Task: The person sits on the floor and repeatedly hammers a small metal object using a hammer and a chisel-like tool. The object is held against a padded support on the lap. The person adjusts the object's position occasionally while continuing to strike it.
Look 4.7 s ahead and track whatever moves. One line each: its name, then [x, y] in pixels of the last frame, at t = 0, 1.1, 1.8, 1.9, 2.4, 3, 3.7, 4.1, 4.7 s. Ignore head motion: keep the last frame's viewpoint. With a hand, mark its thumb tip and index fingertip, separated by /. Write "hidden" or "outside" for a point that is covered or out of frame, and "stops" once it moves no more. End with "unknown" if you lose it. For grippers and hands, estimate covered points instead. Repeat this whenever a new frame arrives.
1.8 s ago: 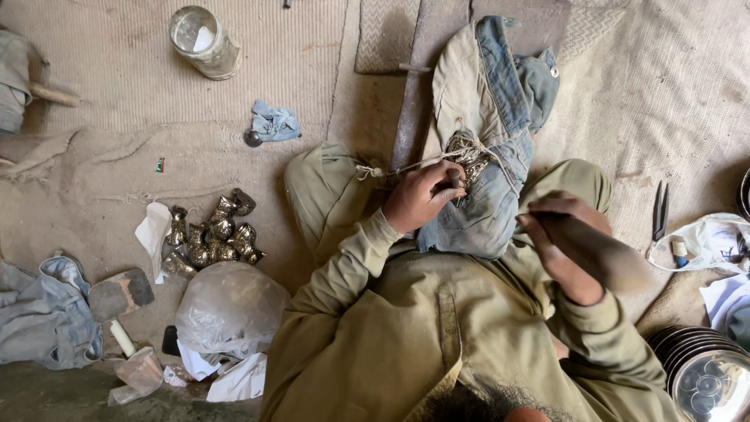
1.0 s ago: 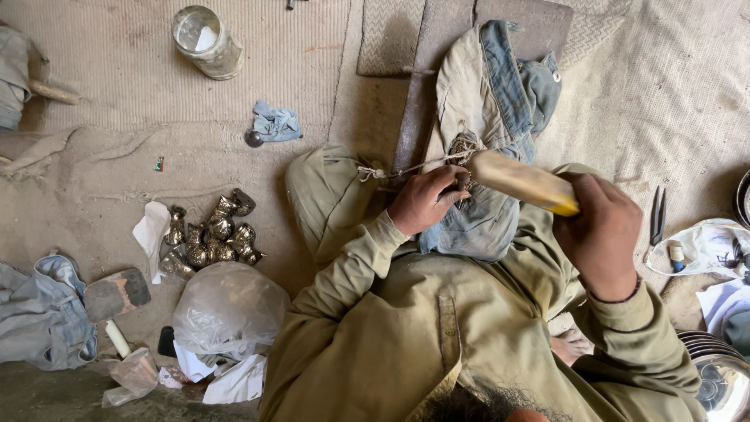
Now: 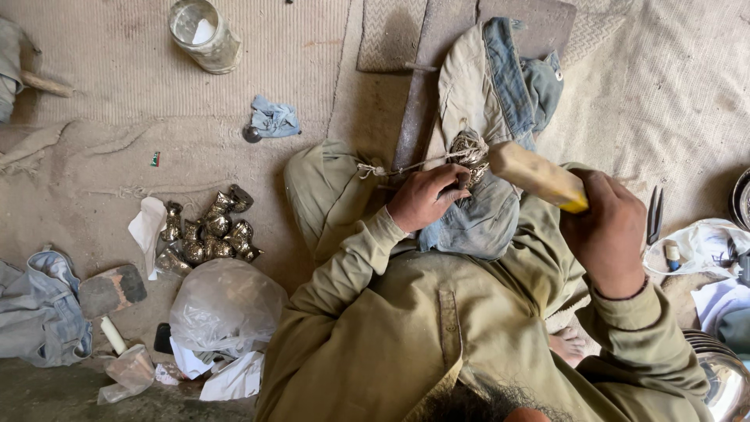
wooden striking stick with yellow handle: [551, 184] [551, 183] [533, 193] [545, 192] [548, 194] [531, 203] [560, 221] [527, 212] [542, 219]
small metal chisel: [462, 179] [459, 174] [457, 174] [458, 170] [458, 173] [451, 182] [460, 181] [438, 176] [509, 114]
left hand: [468, 195]/[465, 177] [469, 193]/[461, 176] [465, 188]/[458, 162] [464, 189]/[457, 167] [465, 189]/[458, 171] [463, 191]/[462, 166] [465, 195]/[461, 177] [455, 178]/[448, 169] [508, 119]/[511, 112]
right hand: [576, 198]/[570, 179] [568, 193]/[567, 181] [566, 203]/[559, 194] [565, 206]/[561, 196] [568, 207]/[563, 197] [577, 212]/[566, 197] [573, 219]/[567, 209] [554, 226]/[552, 216] [513, 238]/[523, 232]

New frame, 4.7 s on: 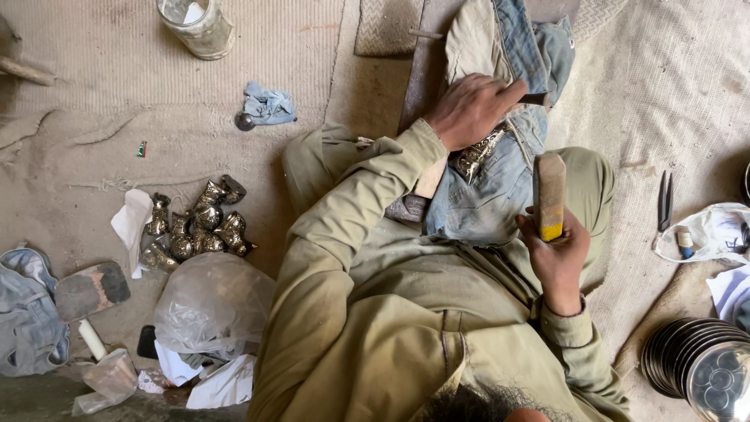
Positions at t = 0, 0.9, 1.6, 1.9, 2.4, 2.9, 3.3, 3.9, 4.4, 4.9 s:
wooden striking stick with yellow handle: [548, 199] [549, 196] [553, 188] [546, 187] [547, 172] [538, 192] [554, 197] [554, 201] [553, 200] [547, 203]
small metal chisel: [511, 94] [515, 93] [404, 34] [443, 160] [457, 174] [462, 185] [456, 186] [447, 194] stops
small engraved metal vessel: [477, 149] [483, 160] [464, 160] stops
left hand: [510, 99]/[513, 92] [506, 101]/[504, 95] [425, 48]/[419, 44] [463, 178]/[459, 158] [470, 191]/[459, 165] [472, 194]/[464, 177] [471, 196]/[463, 175] [468, 196]/[463, 181] [467, 195]/[452, 175] [464, 197]/[456, 179]
right hand: [519, 220]/[529, 214] [514, 220]/[522, 211] [521, 223]/[539, 206] [528, 218]/[542, 195] [572, 190]/[572, 152] [574, 196]/[558, 167] [584, 196]/[560, 175] [586, 204]/[557, 182] [587, 203]/[570, 175] [590, 200]/[561, 174]

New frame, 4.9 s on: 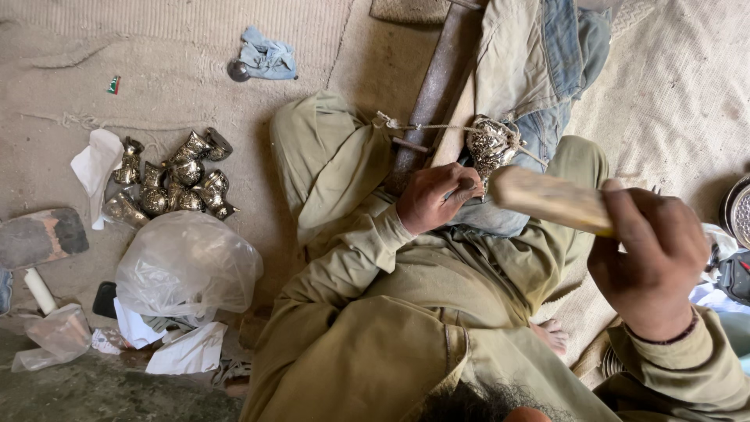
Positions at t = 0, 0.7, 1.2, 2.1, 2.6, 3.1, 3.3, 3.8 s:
wooden striking stick with yellow handle: [574, 207] [576, 213] [564, 214] [565, 175] [577, 169] [578, 178] [578, 169] [573, 176]
small metal chisel: [462, 188] [454, 194] [459, 183] [469, 162] stops
right hand: [618, 210]/[597, 179] [607, 217]/[580, 190] [608, 216]/[580, 189] [604, 199]/[594, 162] [615, 179]/[599, 156] [620, 184]/[591, 164] [617, 179]/[589, 151] [607, 170]/[577, 152]

